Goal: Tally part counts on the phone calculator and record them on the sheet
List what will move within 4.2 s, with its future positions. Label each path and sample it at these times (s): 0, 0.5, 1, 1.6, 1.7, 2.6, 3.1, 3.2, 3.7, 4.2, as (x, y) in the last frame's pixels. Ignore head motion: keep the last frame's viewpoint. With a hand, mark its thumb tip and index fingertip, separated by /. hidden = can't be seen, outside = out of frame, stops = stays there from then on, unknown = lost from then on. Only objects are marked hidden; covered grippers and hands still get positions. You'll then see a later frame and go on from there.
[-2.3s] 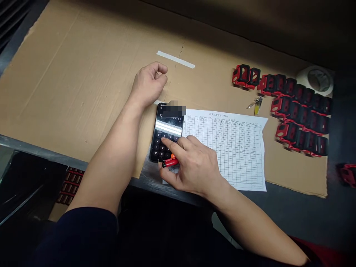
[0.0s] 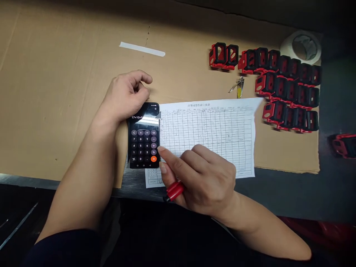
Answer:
red marker pen: (176, 191) (144, 174) (148, 168) (164, 173) (163, 173) (158, 181) (152, 180) (147, 180) (147, 165) (166, 174)
left hand: (145, 93)/(152, 87) (142, 88)/(149, 84) (141, 87)/(148, 83) (141, 87)/(147, 81) (140, 87)/(147, 81) (141, 90)/(150, 86) (142, 87)/(149, 86) (141, 85)/(147, 84) (141, 84)/(146, 84) (139, 86)/(145, 81)
right hand: (161, 161)/(158, 146) (139, 169)/(135, 145) (143, 165)/(141, 145) (163, 156)/(156, 144) (162, 157)/(155, 144) (153, 163)/(149, 150) (144, 162)/(141, 150) (141, 162)/(136, 150) (143, 158)/(136, 137) (161, 156)/(154, 146)

